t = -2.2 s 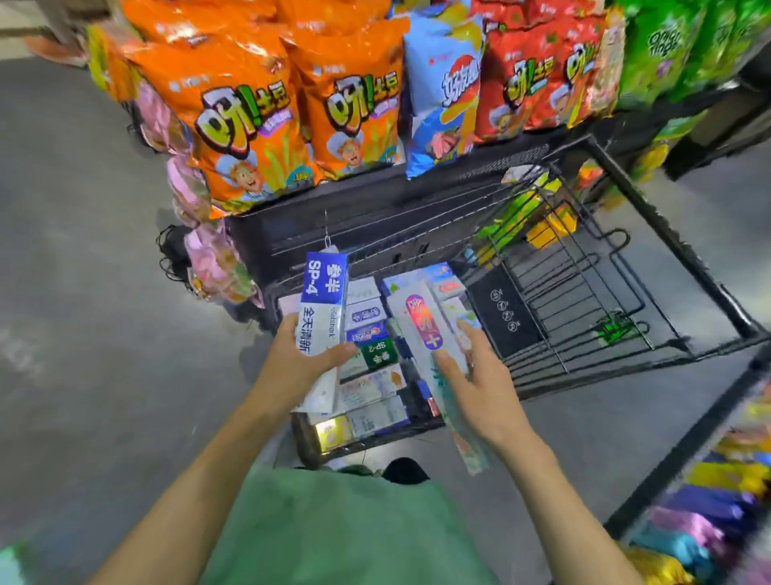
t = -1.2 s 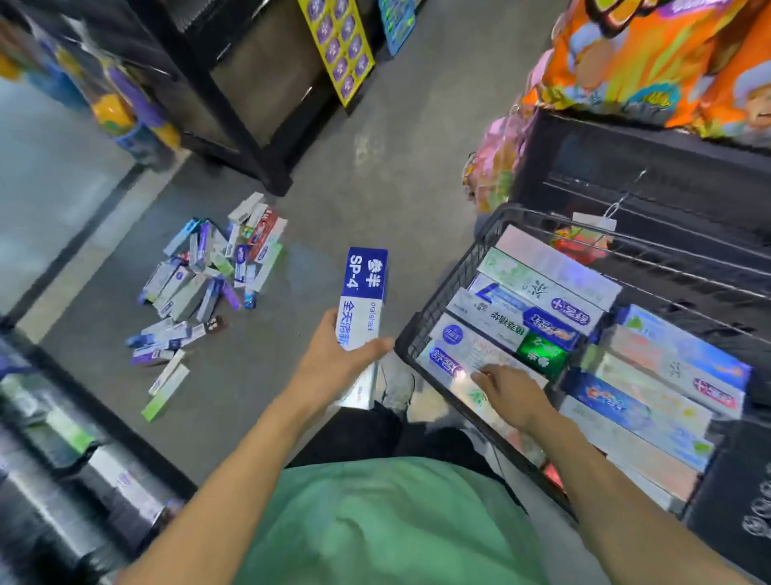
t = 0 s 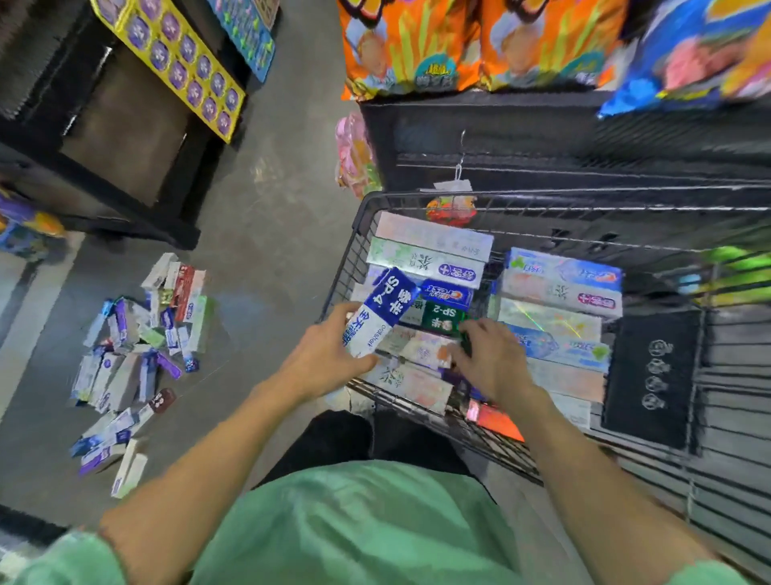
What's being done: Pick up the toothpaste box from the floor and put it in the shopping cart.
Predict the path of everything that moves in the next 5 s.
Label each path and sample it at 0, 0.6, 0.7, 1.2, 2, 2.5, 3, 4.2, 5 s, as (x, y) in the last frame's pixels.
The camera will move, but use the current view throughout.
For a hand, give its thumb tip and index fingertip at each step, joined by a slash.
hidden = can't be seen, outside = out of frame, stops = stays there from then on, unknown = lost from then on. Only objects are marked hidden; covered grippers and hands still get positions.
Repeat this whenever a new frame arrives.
white and navy SP-4 toothpaste box: (370, 326) (414, 273) (414, 261) (425, 220) (413, 222) (413, 222) hidden hidden hidden
left hand: (377, 358)/(364, 305) (413, 298)/(417, 257) (409, 284)/(416, 246) (410, 237)/(421, 204) (301, 234)/(299, 192) (3, 358)/outside outside outside (50, 519)/(40, 527)
right hand: (453, 346)/(465, 333) (504, 321)/(518, 311) (503, 316)/(515, 304) (490, 295)/(501, 293) (383, 253)/(416, 242) (33, 294)/(92, 243) outside outside (61, 472)/(54, 463)

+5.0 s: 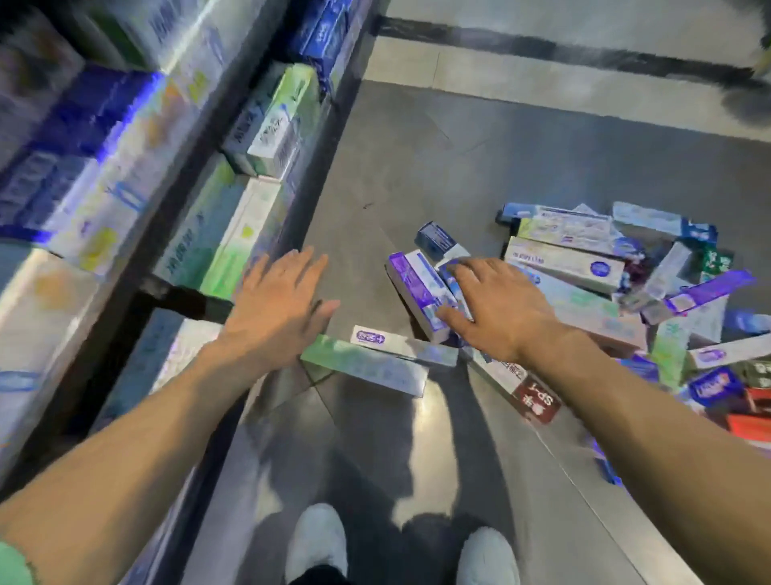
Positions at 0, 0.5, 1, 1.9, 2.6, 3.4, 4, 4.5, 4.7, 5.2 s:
green and white tea toothpaste box: (364, 365) (364, 365) (364, 365) (371, 364) (344, 355) hidden hidden hidden hidden hidden
white toothpaste box with orange picture and purple side: (416, 296) (416, 296) (416, 296) (412, 355) (448, 349) hidden hidden hidden hidden hidden
small white toothpaste box with orange picture: (405, 346) (405, 346) (384, 343) (398, 322) stops
left hand: (333, 306)/(316, 267) (346, 362)/(336, 329) (336, 364)/(324, 336) (362, 377)/(373, 333) (369, 363)/(324, 357) unknown
right hand: (439, 306)/(451, 269) (409, 354)/(423, 327) (382, 358)/(392, 336) (409, 346)/(416, 350) (456, 317)/(441, 344) unknown

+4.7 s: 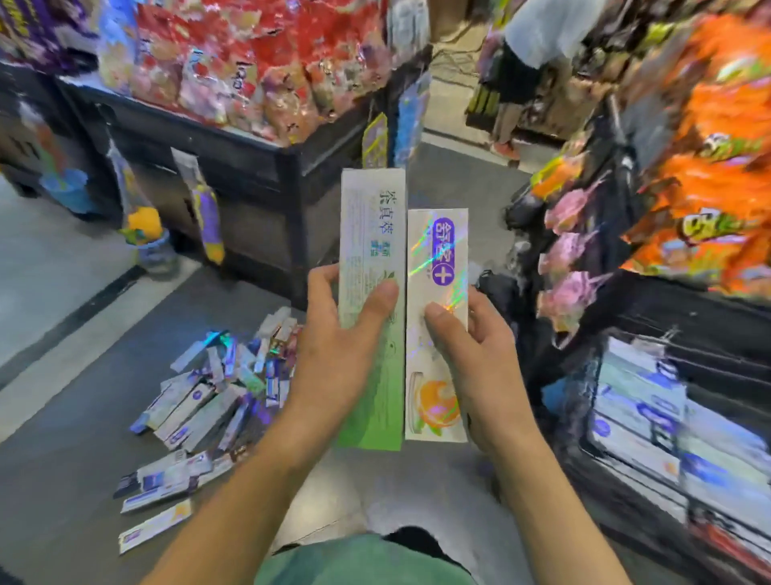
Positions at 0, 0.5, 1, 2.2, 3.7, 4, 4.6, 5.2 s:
green and white tea toothpaste box: (371, 309) outside outside (667, 383) (658, 379) (658, 379) (658, 379) hidden
white toothpaste box with orange picture and purple side: (437, 324) outside outside outside (637, 396) (636, 393) hidden hidden
left hand: (391, 283)/(365, 275) outside outside (678, 401)/(670, 374) (611, 398)/(594, 378) (620, 394)/(601, 371) (565, 356)/(541, 336) (313, 417)/(275, 417)
right hand: (428, 308)/(429, 296) outside outside (762, 435)/outside (655, 414)/(642, 392) (654, 413)/(647, 393) (608, 355)/(604, 337) (385, 365)/(376, 339)

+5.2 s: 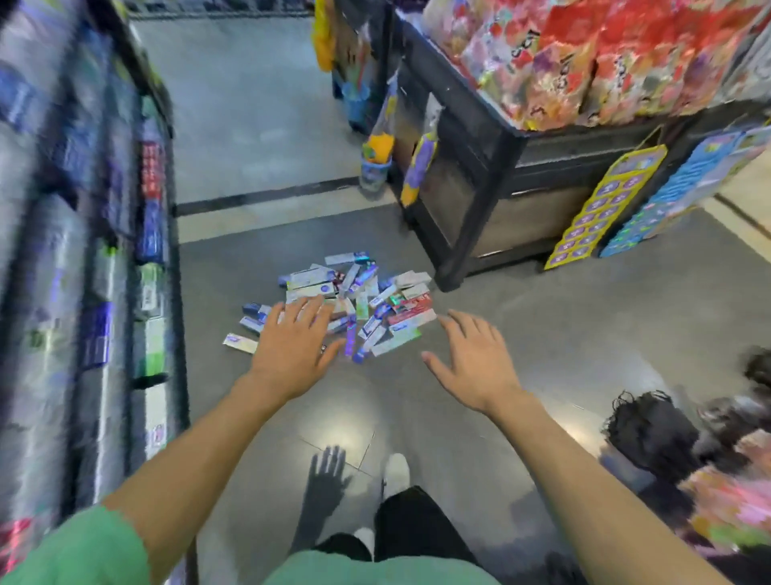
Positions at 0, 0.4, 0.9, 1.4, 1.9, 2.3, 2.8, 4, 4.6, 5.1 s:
blue and white Crest toothpaste box: hidden hidden (260, 329) (260, 329) (260, 329) (260, 329) (260, 329) (255, 330) (227, 276) (190, 153)
shiny light blue Crest toothpaste box: hidden hidden (274, 323) (274, 323) (274, 323) (274, 323) (272, 324) (278, 318) (245, 262) (222, 141)
left hand: (339, 344)/(320, 322) (264, 289)/(239, 271) (207, 225)/(180, 223) (165, 225)/(152, 228) (218, 290)/(205, 283) (244, 332)/(234, 323) (254, 341)/(246, 330) (255, 324)/(254, 327) (227, 264)/(228, 268) (197, 133)/(191, 139)
right hand: (426, 356)/(443, 333) (343, 289)/(355, 268) (257, 207)/(259, 191) (209, 214)/(216, 195) (244, 283)/(251, 266) (273, 330)/(275, 309) (284, 340)/(281, 323) (278, 329)/(282, 319) (243, 270)/(243, 266) (217, 150)/(216, 148)

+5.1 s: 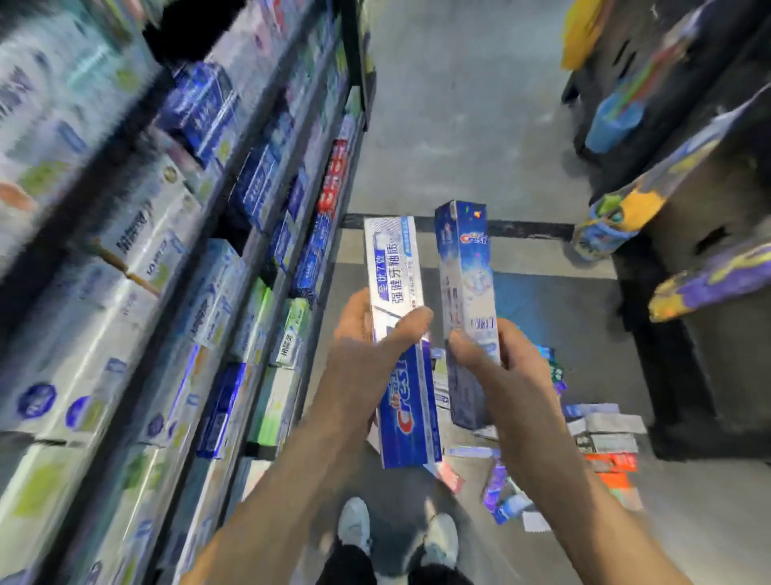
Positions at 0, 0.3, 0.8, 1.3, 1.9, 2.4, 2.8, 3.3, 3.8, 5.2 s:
blue and white Crest toothpaste box: (401, 341) (544, 247) outside hidden hidden hidden hidden hidden hidden hidden
shiny light blue Crest toothpaste box: (467, 314) (667, 212) hidden hidden hidden hidden hidden hidden hidden hidden
left hand: (431, 315)/(410, 303) (659, 207)/(534, 186) unknown
right hand: (454, 343)/(452, 329) (628, 300)/(619, 269) unknown

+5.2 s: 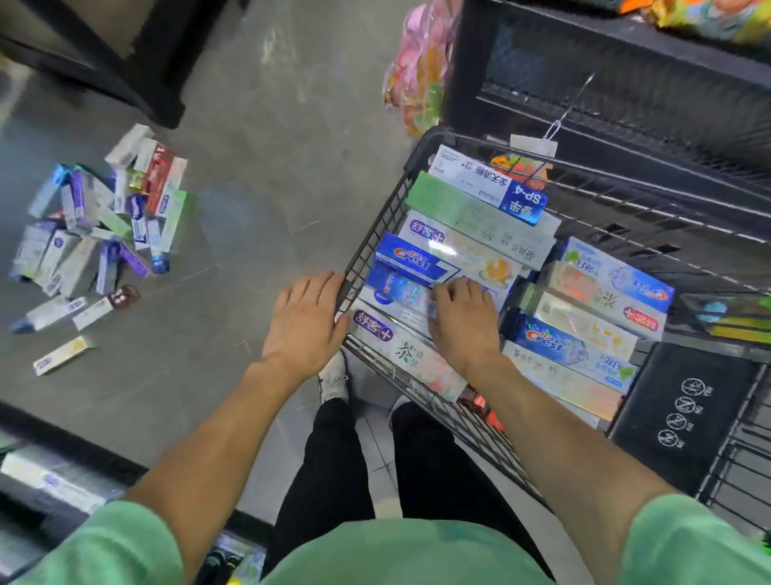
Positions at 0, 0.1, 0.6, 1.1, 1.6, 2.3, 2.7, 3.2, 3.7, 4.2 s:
shiny light blue Crest toothpaste box: (422, 303) (420, 303) (366, 295) hidden hidden hidden hidden hidden hidden hidden
blue gradient Crest toothpaste box: hidden hidden hidden hidden hidden hidden hidden (103, 264) (105, 262) (81, 247)
green and white toothpaste box: (173, 221) (173, 221) (173, 221) (173, 221) (173, 221) (173, 221) (173, 221) (176, 221) (185, 227) (146, 225)
left hand: (348, 311)/(335, 280) (347, 311)/(335, 278) (260, 297)/(240, 246) outside outside outside (27, 225)/(25, 227) (138, 260)/(124, 258) (114, 262)/(99, 262) (81, 240)/(82, 249)
right hand: (439, 325)/(444, 302) (432, 324)/(441, 300) (362, 307)/(378, 269) (2, 329)/(56, 258) outside outside (77, 197)/(79, 171) (179, 244)/(166, 232) (172, 244)/(170, 233) (111, 212)/(121, 221)

